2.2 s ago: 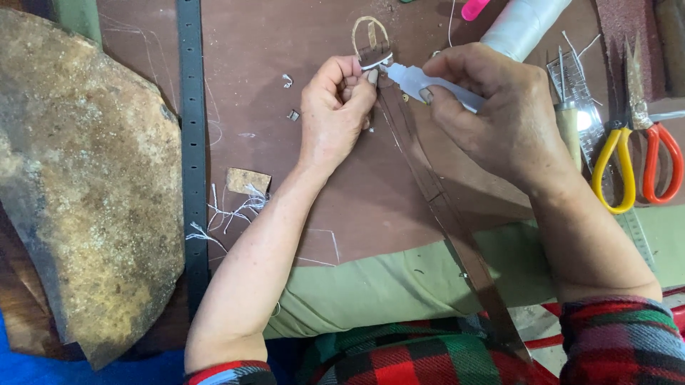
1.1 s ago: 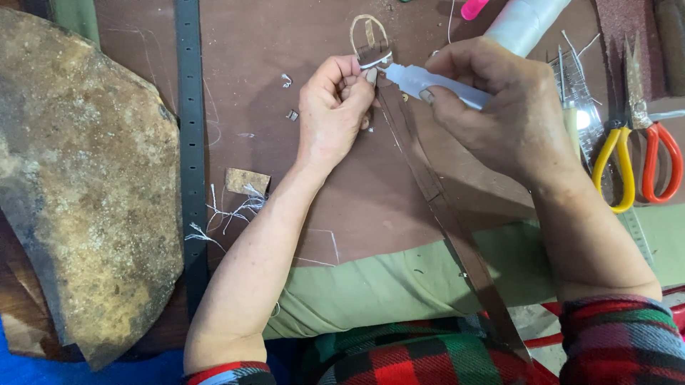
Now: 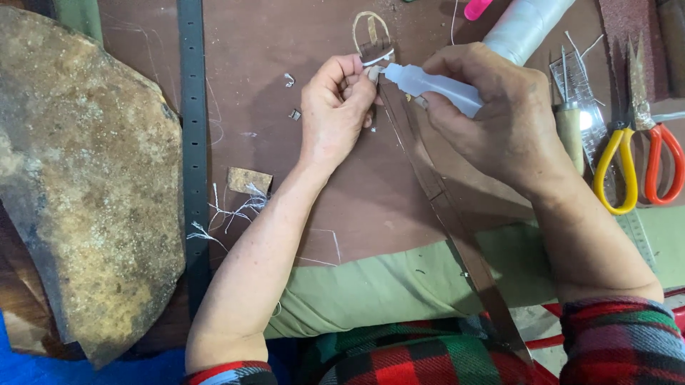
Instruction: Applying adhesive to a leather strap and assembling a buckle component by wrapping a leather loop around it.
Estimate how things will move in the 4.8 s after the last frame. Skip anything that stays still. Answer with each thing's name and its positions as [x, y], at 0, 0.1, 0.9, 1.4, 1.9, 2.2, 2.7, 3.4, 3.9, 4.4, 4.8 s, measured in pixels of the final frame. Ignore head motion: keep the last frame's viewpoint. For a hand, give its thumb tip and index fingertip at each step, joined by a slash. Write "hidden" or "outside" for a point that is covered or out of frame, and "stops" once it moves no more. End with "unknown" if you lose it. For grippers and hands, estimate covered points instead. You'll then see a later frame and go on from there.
right hand: [434, 97]/[428, 73] [433, 96]/[427, 72] [439, 82]/[436, 69] [441, 79]/[441, 68] [444, 82]/[440, 69] [438, 83]/[437, 69] [436, 86]/[434, 73] [423, 92]/[423, 79] [441, 90]/[440, 72] [437, 96]/[440, 72] [434, 98]/[438, 71]

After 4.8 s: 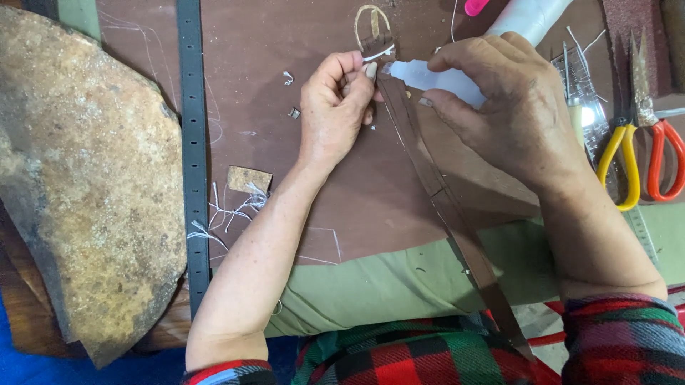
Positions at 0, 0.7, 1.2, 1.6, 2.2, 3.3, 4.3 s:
right hand: [435, 94]/[438, 67] [433, 94]/[436, 69] [431, 93]/[434, 69] [453, 93]/[447, 65] [446, 92]/[441, 61] [448, 85]/[444, 58] [449, 82]/[444, 57]

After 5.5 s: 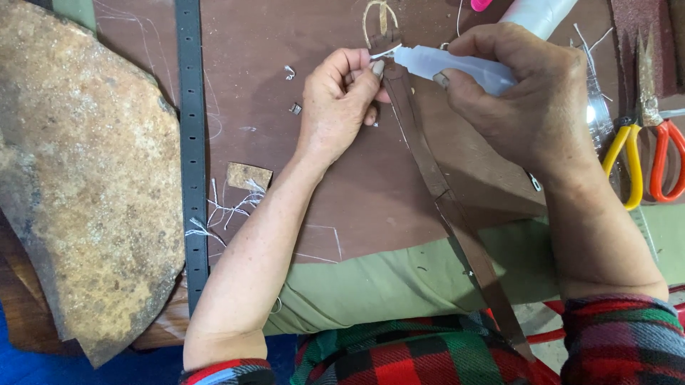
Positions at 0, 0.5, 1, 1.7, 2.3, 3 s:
translucent plastic glue bottle: [455, 68] [449, 72] [458, 70] [463, 67] [457, 69] [487, 55]
right hand: [456, 77]/[452, 56] [451, 80]/[448, 58] [460, 79]/[454, 57] [464, 75]/[457, 57] [459, 73]/[455, 54] [501, 51]/[493, 18]

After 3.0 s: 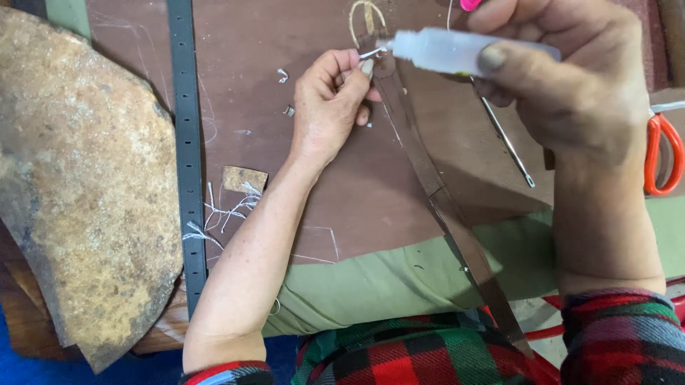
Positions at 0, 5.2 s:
right hand: [483, 51]/[475, 18] outside/[441, 18]

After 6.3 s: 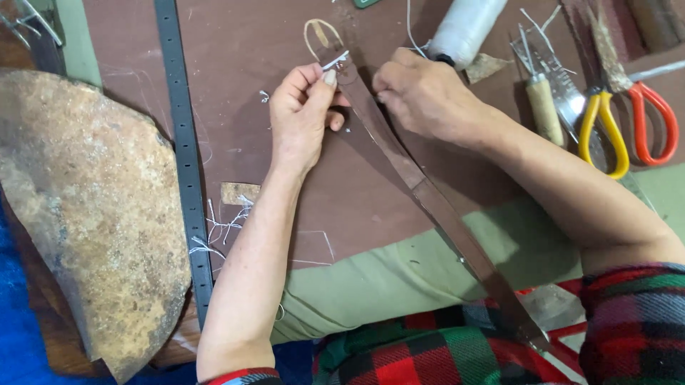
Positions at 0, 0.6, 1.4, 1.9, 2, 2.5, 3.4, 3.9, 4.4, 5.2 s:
small brass rivet: hidden [386, 77] [383, 76] [391, 67] [388, 65] [351, 65] [370, 52] [370, 55] [368, 54] [348, 73]
right hand: [384, 90]/[383, 87] [387, 78]/[391, 75] [387, 78]/[386, 68] [392, 71]/[393, 57] [389, 69]/[390, 56] [351, 68]/[359, 64] [370, 54]/[374, 52] [374, 55]/[375, 54] [376, 52]/[373, 51] [362, 70]/[352, 68]

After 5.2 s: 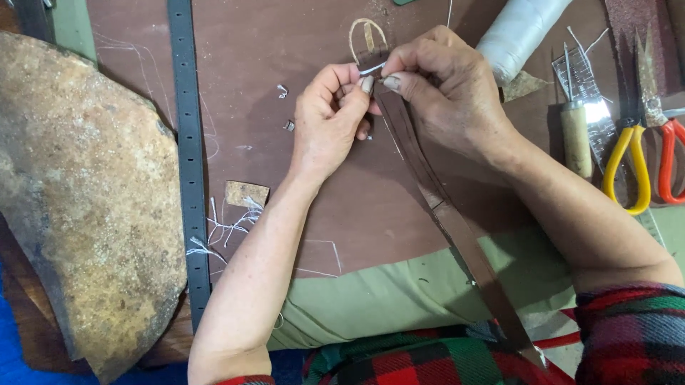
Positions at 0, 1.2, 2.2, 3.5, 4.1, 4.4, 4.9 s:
right hand: [396, 76]/[387, 74] [397, 67]/[395, 67] [383, 65]/[391, 44] [386, 73]/[389, 47] [389, 75]/[388, 47] [394, 64]/[389, 49] [393, 78]/[390, 48]

